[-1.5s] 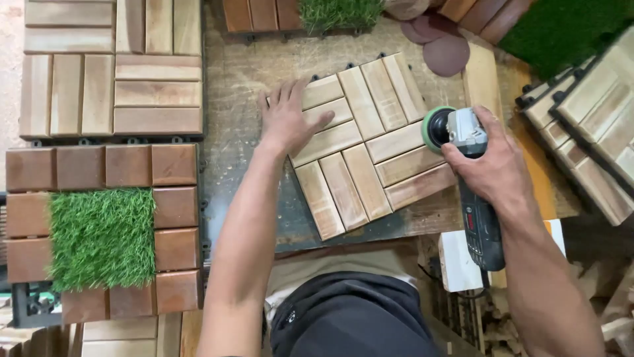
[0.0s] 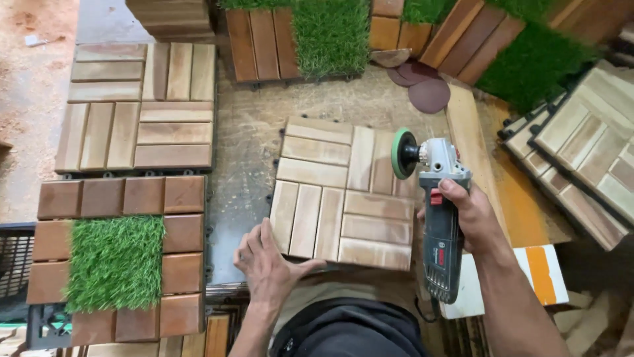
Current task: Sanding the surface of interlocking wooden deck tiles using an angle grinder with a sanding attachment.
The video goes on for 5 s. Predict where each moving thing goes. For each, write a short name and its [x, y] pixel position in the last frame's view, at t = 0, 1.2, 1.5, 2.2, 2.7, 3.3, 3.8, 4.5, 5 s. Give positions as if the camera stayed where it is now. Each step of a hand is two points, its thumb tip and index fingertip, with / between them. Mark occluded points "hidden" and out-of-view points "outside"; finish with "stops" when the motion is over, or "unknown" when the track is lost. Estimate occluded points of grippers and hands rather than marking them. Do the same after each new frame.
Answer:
angle grinder with green sanding pad: [441, 206] [407, 207] [393, 207] [413, 201] [424, 201] [436, 200] [444, 205] [424, 226] [412, 223]
pale wooden slatted deck tile: [346, 190] [335, 162] stops
left hand: [327, 265]/[263, 222] [303, 148]/[284, 128] stops
right hand: [442, 181]/[432, 186] [371, 186]/[413, 174] [353, 187]/[397, 170] [379, 179]/[422, 165] [392, 171]/[434, 161] [402, 168]/[449, 159] [410, 180]/[458, 172] [394, 201]/[436, 190] [380, 203]/[423, 189]

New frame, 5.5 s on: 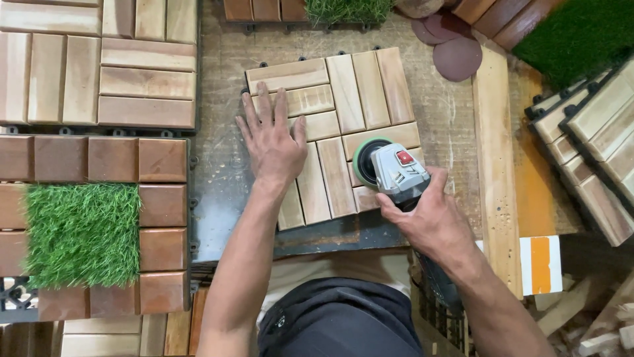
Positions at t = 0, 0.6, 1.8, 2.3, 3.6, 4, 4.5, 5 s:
angle grinder with green sanding pad: [414, 213] [410, 228] [444, 236] [471, 239] [386, 210] [376, 182] [357, 186] [366, 228]
pale wooden slatted deck tile: [342, 136] [341, 136] [341, 136] [340, 136] [339, 136] [333, 136] [328, 137] [327, 139]
left hand: [303, 118]/[283, 92] [303, 118]/[282, 91] [301, 119]/[281, 88] [301, 120]/[280, 89] [295, 122]/[279, 90] [292, 122]/[277, 89] [275, 126]/[265, 85] [275, 127]/[265, 87]
right hand: [376, 195]/[426, 176] [377, 216]/[423, 191] [413, 220]/[459, 201] [445, 218]/[492, 210] [354, 207]/[394, 172] [341, 175]/[383, 148] [319, 181]/[362, 149] [335, 231]/[370, 190]

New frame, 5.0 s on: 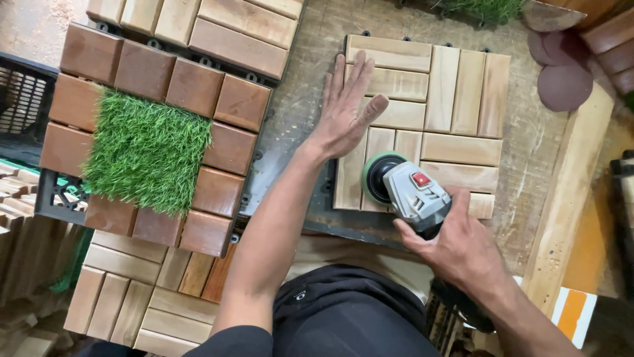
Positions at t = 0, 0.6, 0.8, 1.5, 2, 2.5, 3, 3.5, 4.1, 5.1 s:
angle grinder with green sanding pad: [431, 232] [406, 233] [408, 213] [416, 168] [398, 221] [409, 244] [419, 232] [423, 169] [406, 151] [441, 162]
left hand: [381, 102]/[368, 57] [346, 87]/[358, 53] [337, 84]/[352, 49] [327, 77]/[347, 45] [327, 77]/[346, 47] [334, 78]/[349, 49] [334, 77]/[350, 47] [341, 64]/[350, 41] [326, 66]/[338, 41] [344, 73]/[347, 44]
right hand: [399, 226]/[443, 195] [376, 235]/[418, 193] [375, 213]/[418, 172] [376, 158]/[426, 129] [365, 222]/[407, 182] [379, 247]/[422, 205] [385, 228]/[429, 195] [382, 155]/[437, 134] [365, 136]/[420, 114] [398, 145]/[457, 127]

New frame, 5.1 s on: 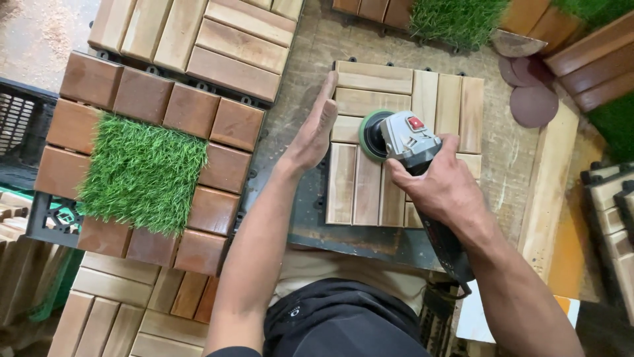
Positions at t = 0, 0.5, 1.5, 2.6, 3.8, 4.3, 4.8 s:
angle grinder with green sanding pad: [426, 178] [460, 179] [454, 153] [399, 143] [454, 147] [429, 150] [397, 140]
left hand: [334, 98]/[335, 71] [359, 110]/[338, 72] [373, 153]/[332, 116] [352, 155]/[323, 116] [370, 152]/[331, 118] [366, 150]/[331, 117] [353, 154]/[319, 115]
right hand: [386, 163]/[439, 146] [425, 152]/[482, 140] [427, 118]/[479, 110] [363, 112]/[414, 96] [428, 111]/[480, 103] [401, 117]/[452, 104] [364, 111]/[414, 95]

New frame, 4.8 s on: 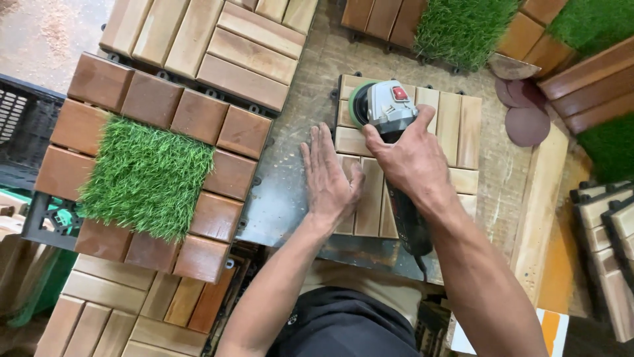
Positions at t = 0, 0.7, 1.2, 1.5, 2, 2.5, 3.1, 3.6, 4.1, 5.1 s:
angle grinder with green sanding pad: [400, 155] [437, 151] [469, 154] [451, 148] [417, 139] [400, 133] [415, 130] [449, 135] [475, 146] [476, 198]
left hand: [356, 167]/[324, 127] [359, 165]/[332, 128] [362, 166]/[337, 129] [362, 165]/[337, 129] [362, 165]/[336, 128] [360, 165]/[335, 128] [361, 166]/[336, 128] [362, 166]/[336, 129] [370, 166]/[337, 127] [377, 164]/[337, 124]
right hand: [369, 126]/[417, 113] [410, 118]/[459, 109] [452, 117]/[503, 117] [432, 114]/[480, 106] [390, 106]/[440, 97] [368, 102]/[416, 90] [386, 96]/[434, 84] [427, 98]/[476, 94] [452, 110]/[501, 108] [446, 180]/[488, 159]

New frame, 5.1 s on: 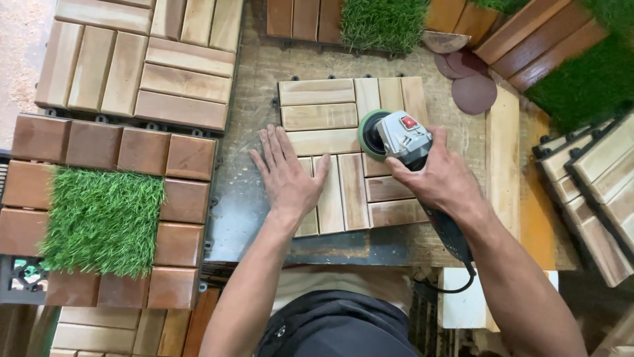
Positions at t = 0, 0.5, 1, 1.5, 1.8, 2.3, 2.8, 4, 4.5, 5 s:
angle grinder with green sanding pad: [421, 174] [443, 141] [446, 114] [457, 134] [463, 152] [478, 164] [452, 125] [472, 232] [499, 268] [444, 272]
pale wooden slatted deck tile: [361, 153] [361, 152] [361, 151] [361, 151] [361, 151] [362, 150] [361, 151] [363, 144] [405, 157] [410, 159]
left hand: [329, 160]/[280, 129] [334, 147]/[286, 112] [333, 148]/[288, 110] [333, 146]/[287, 109] [334, 146]/[288, 109] [335, 145]/[288, 108] [332, 145]/[288, 108] [338, 139]/[301, 97] [383, 153]/[350, 110] [382, 149]/[352, 108]
right hand: [386, 163]/[428, 133] [409, 122]/[448, 91] [413, 95]/[455, 71] [427, 118]/[465, 92] [431, 136]/[469, 108] [449, 148]/[489, 122] [422, 106]/[462, 84] [447, 215]/[481, 197] [474, 243]/[515, 235] [418, 257]/[457, 231]

